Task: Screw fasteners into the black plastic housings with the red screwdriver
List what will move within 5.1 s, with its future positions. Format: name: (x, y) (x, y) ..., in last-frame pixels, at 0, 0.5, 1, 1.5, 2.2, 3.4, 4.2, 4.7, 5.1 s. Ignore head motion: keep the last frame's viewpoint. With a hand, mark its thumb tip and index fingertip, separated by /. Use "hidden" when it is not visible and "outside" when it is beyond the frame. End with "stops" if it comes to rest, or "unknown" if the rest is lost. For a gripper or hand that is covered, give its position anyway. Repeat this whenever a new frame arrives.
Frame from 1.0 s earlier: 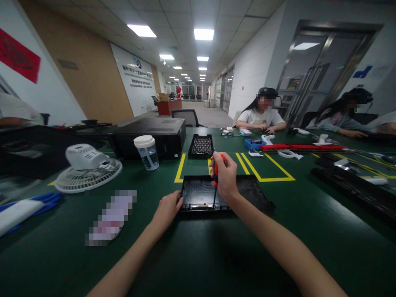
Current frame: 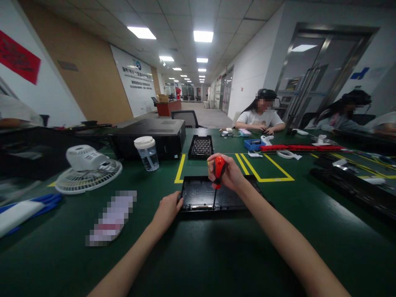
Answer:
right hand: (222, 157)/(211, 161) (221, 159)/(213, 172) (221, 159)/(216, 172) (223, 159)/(217, 169) (220, 161)/(213, 169) (217, 161)/(213, 165) (216, 163)/(216, 167) (216, 162)/(219, 167) (216, 162)/(220, 168)

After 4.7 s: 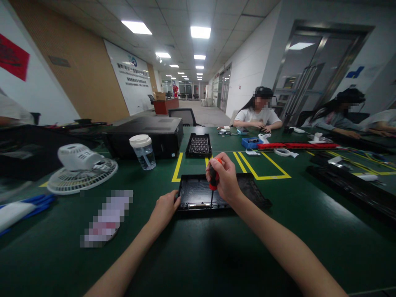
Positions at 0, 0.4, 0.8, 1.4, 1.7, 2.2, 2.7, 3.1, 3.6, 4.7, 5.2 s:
right hand: (212, 160)/(215, 165) (212, 160)/(217, 166) (214, 159)/(220, 166) (215, 159)/(221, 165) (215, 159)/(222, 166) (214, 160)/(223, 168) (213, 160)/(222, 167) (216, 161)/(222, 165) (208, 165)/(204, 165) (215, 154)/(213, 164) (216, 155)/(212, 164)

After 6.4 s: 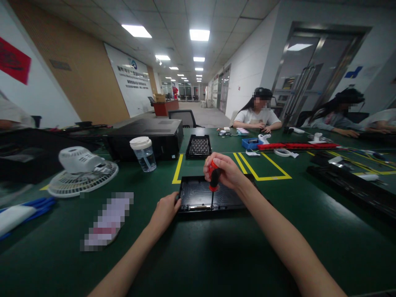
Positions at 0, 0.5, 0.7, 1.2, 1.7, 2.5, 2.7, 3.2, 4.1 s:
right hand: (215, 160)/(211, 165) (216, 159)/(216, 163) (215, 159)/(218, 162) (215, 159)/(221, 162) (214, 158)/(223, 164) (213, 158)/(223, 167) (212, 157)/(222, 167) (214, 155)/(222, 165) (220, 154)/(225, 159)

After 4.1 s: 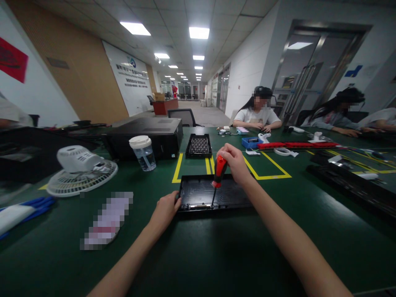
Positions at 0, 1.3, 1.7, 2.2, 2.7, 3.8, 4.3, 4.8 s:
right hand: (221, 153)/(226, 158) (209, 156)/(210, 166) (209, 157)/(211, 169) (213, 153)/(214, 165) (219, 151)/(220, 162) (212, 154)/(209, 164) (211, 154)/(208, 166) (217, 152)/(212, 163)

